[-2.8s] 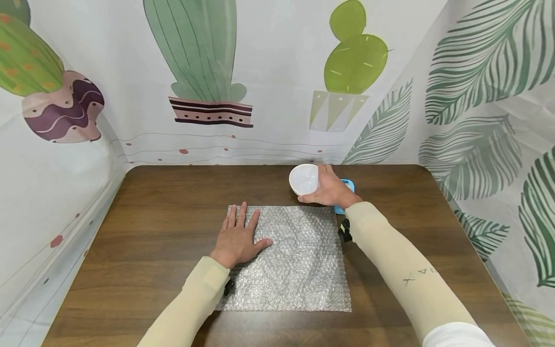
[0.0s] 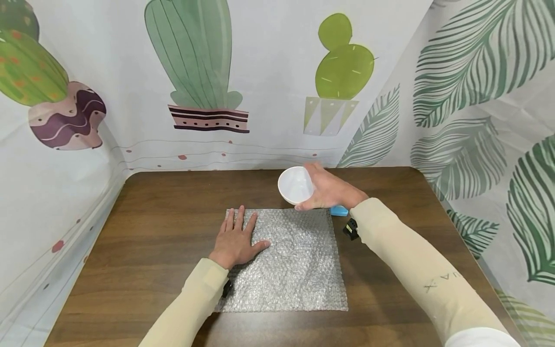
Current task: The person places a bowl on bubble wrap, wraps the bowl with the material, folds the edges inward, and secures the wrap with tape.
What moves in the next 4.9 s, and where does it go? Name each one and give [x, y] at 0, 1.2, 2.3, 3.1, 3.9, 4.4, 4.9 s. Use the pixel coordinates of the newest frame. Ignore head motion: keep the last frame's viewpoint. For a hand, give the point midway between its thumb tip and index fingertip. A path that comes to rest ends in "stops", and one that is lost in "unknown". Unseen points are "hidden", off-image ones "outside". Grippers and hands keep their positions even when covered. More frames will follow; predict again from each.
white bowl: [297, 185] [292, 198] [288, 213] [287, 220] [286, 226] stops
right hand: [300, 189] [296, 201] [291, 215] [290, 222] [289, 228] stops

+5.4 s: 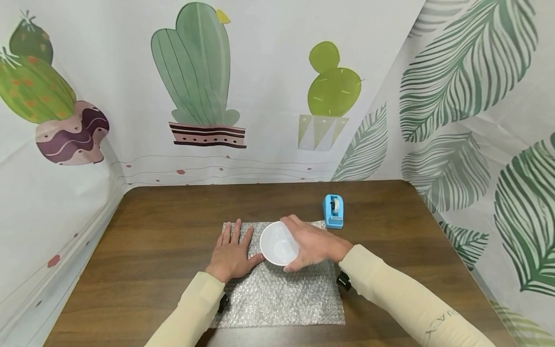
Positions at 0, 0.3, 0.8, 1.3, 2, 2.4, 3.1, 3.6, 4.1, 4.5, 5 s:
right hand: [283, 246] [282, 249] [282, 249] [282, 252] [283, 253] [283, 253] [285, 254] [291, 253] [299, 254] [307, 257] [315, 266]

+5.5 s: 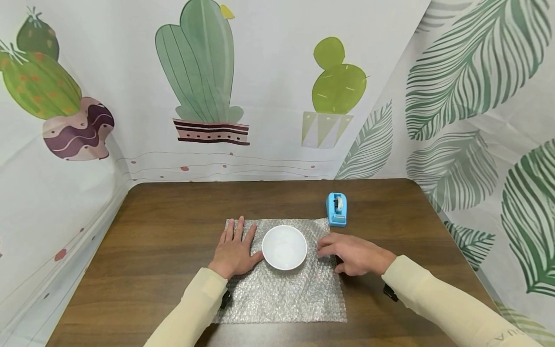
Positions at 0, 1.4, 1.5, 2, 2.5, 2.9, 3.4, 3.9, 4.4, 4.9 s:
right hand: [329, 266] [324, 262] [324, 261] [322, 259] [321, 256] [320, 255] [319, 254] stops

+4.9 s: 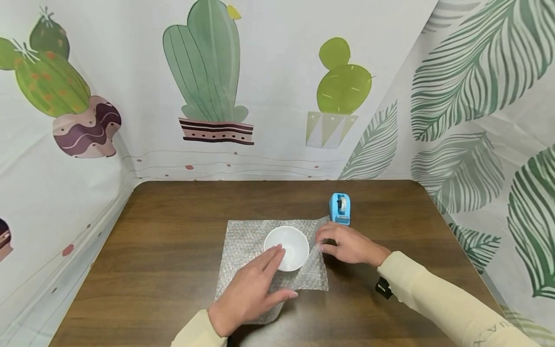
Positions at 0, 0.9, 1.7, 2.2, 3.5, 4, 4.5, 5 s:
left hand: [292, 272] [297, 256] [283, 247] [278, 245] stops
right hand: [319, 250] [316, 247] [318, 247] [319, 247] [319, 228] [321, 223] [325, 226] [329, 224]

